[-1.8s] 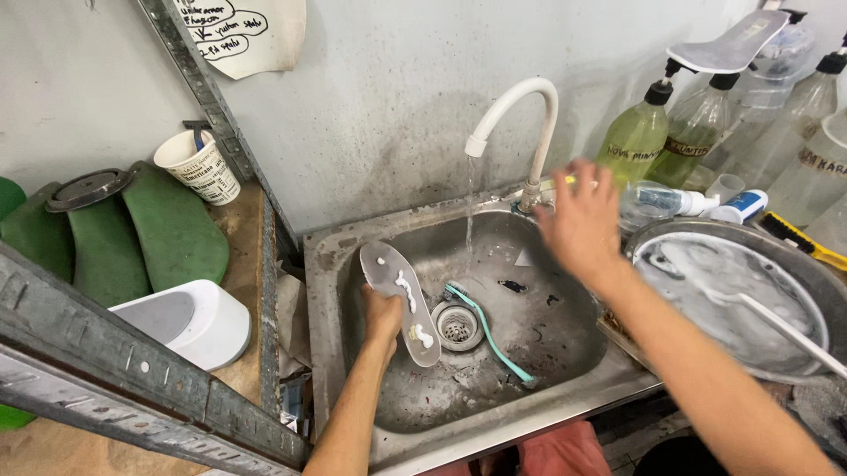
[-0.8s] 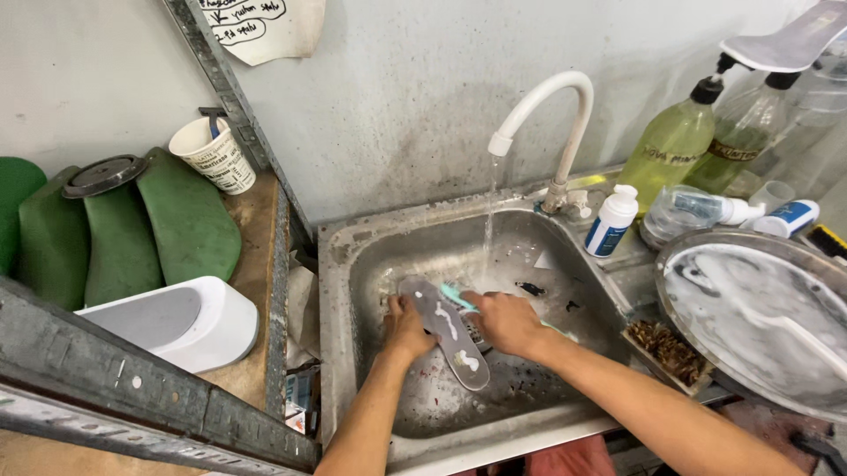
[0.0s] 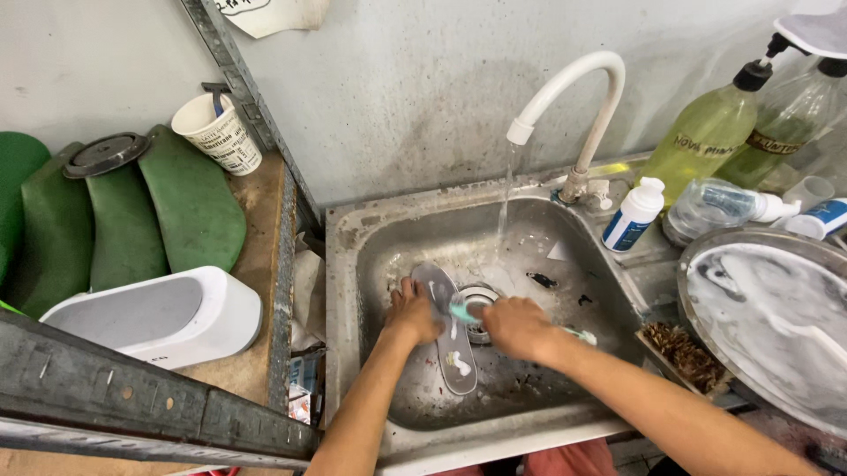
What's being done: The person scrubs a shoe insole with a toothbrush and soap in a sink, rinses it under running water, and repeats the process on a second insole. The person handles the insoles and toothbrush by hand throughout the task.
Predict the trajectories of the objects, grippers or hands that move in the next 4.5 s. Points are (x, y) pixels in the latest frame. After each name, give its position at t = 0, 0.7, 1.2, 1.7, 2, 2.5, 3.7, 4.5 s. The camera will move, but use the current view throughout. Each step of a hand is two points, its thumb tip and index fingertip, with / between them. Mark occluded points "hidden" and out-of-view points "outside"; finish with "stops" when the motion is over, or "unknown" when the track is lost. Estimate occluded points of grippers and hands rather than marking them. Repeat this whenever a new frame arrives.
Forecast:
teal toothbrush: (510, 321) (479, 303) (490, 336) (491, 331) (488, 332) (484, 335) (491, 305) (483, 292)
right hand: (490, 322)/(489, 332) (457, 298)/(455, 296) (472, 320)/(464, 311) (483, 328)/(471, 318) (478, 319)/(462, 309) (471, 320)/(462, 314) (469, 304)/(467, 308) (463, 293)/(454, 280)

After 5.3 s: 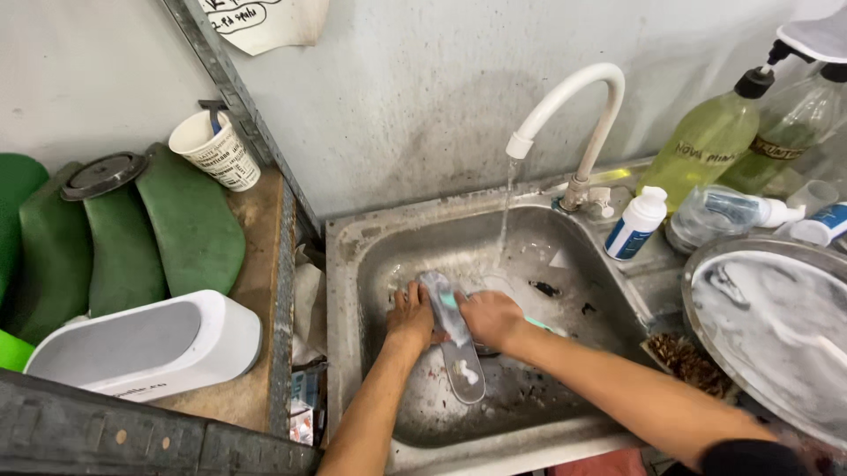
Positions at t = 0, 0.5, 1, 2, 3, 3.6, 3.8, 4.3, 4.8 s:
teal toothbrush: (496, 315) (485, 303) (483, 304) (473, 302) (482, 311) (517, 321) (545, 333) (489, 324) (473, 310)
left hand: (444, 337)/(421, 289) (447, 339)/(421, 290) (447, 340)/(421, 289) (440, 342)/(419, 290) (442, 346)/(420, 289) (444, 346)/(420, 292) (451, 355)/(431, 302) (464, 394)/(466, 382) (458, 399)/(466, 384)
right hand: (472, 314)/(465, 309) (466, 307)/(457, 306) (460, 298)/(453, 293) (448, 296)/(446, 295) (452, 315)/(453, 318) (474, 303)/(474, 301) (514, 291)/(505, 295) (470, 321)/(439, 303) (459, 309)/(431, 299)

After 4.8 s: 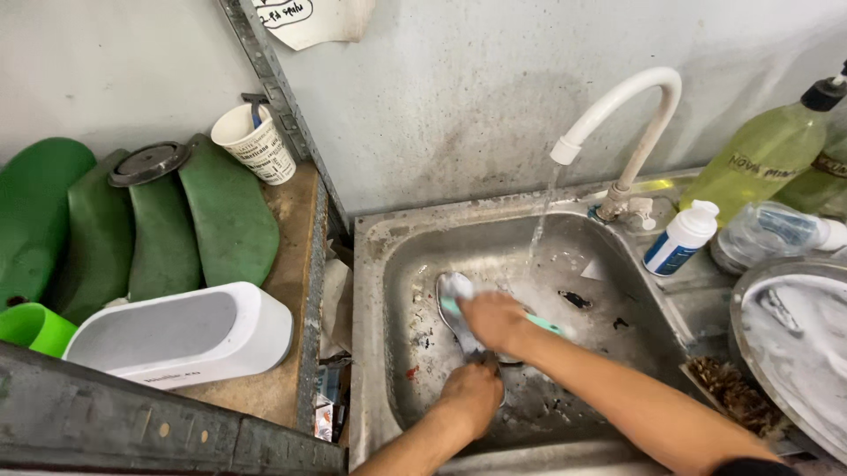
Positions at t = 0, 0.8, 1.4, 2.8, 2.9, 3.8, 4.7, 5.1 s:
teal toothbrush: (503, 316) (528, 333) (506, 309) (498, 313) (477, 296) (499, 322) (484, 327) (462, 307)
left hand: (482, 406)/(490, 392) (482, 402)/(486, 383) (479, 410)/(488, 392) (486, 400)/(487, 386) (485, 399)/(488, 381) (495, 394)/(495, 392) (494, 411)/(493, 408) (496, 398)/(497, 399)
right hand: (488, 314)/(459, 302) (487, 339)/(485, 337) (479, 310)/(453, 293) (456, 303)/(441, 291) (468, 292)/(440, 273) (470, 323)/(458, 309) (474, 328)/(446, 315) (440, 298)/(433, 295)

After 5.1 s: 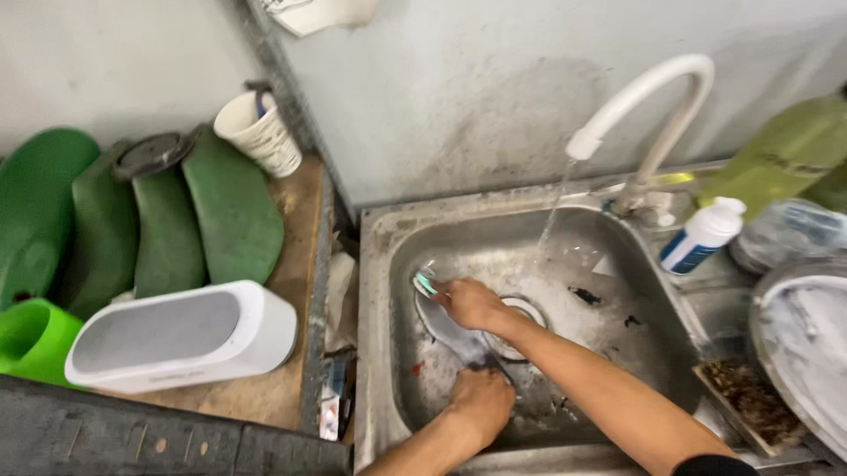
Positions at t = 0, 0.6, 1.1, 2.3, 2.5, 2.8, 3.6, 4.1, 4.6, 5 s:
gray shoe insole: (461, 340) (482, 339) (468, 343) (466, 353) (464, 347) (467, 347) (476, 357) (478, 363) stops
teal toothbrush: (468, 307) (568, 332) (572, 356) (513, 335) (546, 360) (506, 323) (555, 370) (533, 356) (569, 375) (574, 372)
left hand: (502, 400)/(503, 401) (465, 326)/(474, 316) (490, 373)/(447, 334) (513, 408)/(511, 412) (512, 407)/(509, 408) (510, 411)/(509, 413) (463, 361)/(444, 315) (463, 358)/(441, 303) stops
right hand: (446, 298)/(439, 294) (542, 276)/(528, 274) (526, 325)/(510, 317) (499, 338)/(462, 310) (506, 362)/(482, 334) (476, 327)/(466, 317) (512, 367)/(510, 374) (499, 348)/(488, 342) (528, 372)/(518, 373) (530, 364)/(520, 363)

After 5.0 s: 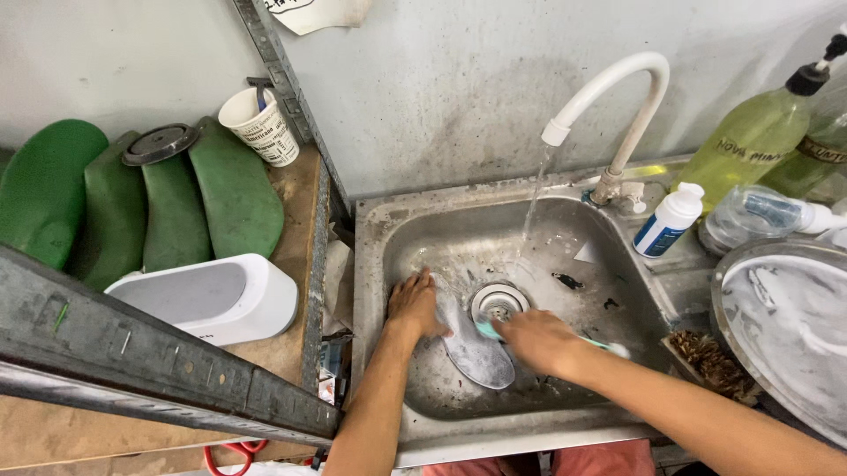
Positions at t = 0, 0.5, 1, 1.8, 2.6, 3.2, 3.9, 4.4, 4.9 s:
teal toothbrush: (549, 338) (496, 317) (487, 300) (481, 293) (491, 311) (487, 306) (519, 332) (507, 319) (481, 290)
right hand: (510, 331)/(501, 332) (471, 320)/(470, 327) (467, 304)/(466, 311) (460, 298)/(459, 299) (466, 308)/(466, 313) (461, 300)/(460, 303) (490, 328)/(488, 341) (471, 315)/(470, 314) (457, 295)/(460, 304)

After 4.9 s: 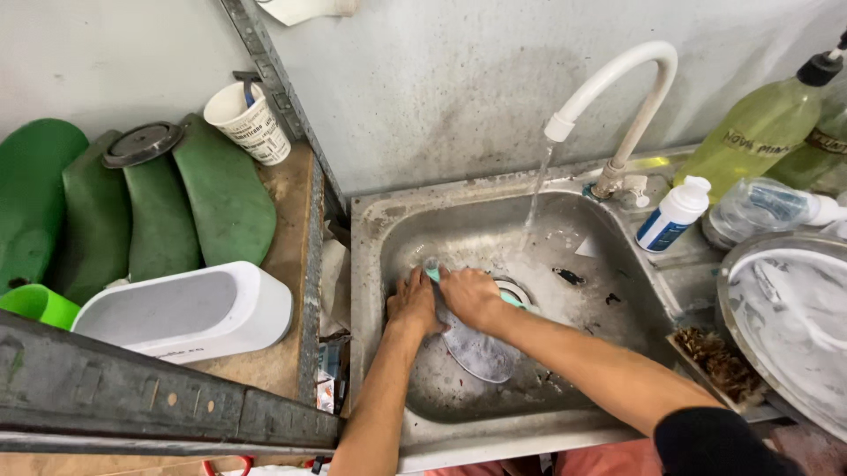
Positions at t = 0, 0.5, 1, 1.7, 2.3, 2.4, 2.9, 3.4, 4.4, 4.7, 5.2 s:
gray shoe insole: (464, 335) (466, 340) (463, 343) (467, 338) (467, 333) (466, 332) (465, 335) (468, 328) (462, 331) (440, 292) (461, 281)
teal toothbrush: (480, 291) (485, 300) (499, 335) (495, 320) (516, 324) stops
white foam pump bottle with blue label: (672, 214) (672, 214) (672, 214) (672, 214) (672, 214) (672, 214) (672, 214) (672, 214) (680, 198) (675, 158) (505, 258)
pale gray shoe insole: outside outside outside outside outside outside (676, 152) hidden hidden hidden hidden
left hand: (445, 332)/(424, 280) (445, 332)/(425, 279) (448, 332)/(424, 280) (449, 336)/(426, 283) (450, 333)/(428, 282) (449, 334)/(427, 282) (449, 332)/(427, 279) (455, 332)/(430, 278) (429, 289)/(433, 271) (412, 245)/(409, 233) (427, 226)/(423, 211)
right hand: (457, 299)/(461, 308) (460, 300)/(456, 290) (485, 328)/(476, 320) (477, 319)/(462, 303) (517, 303)/(519, 300) (555, 278)/(561, 279) (664, 155)/(661, 162) (666, 161)/(665, 163) (678, 211)/(688, 181) (681, 148)/(691, 109) (503, 274)/(468, 223)

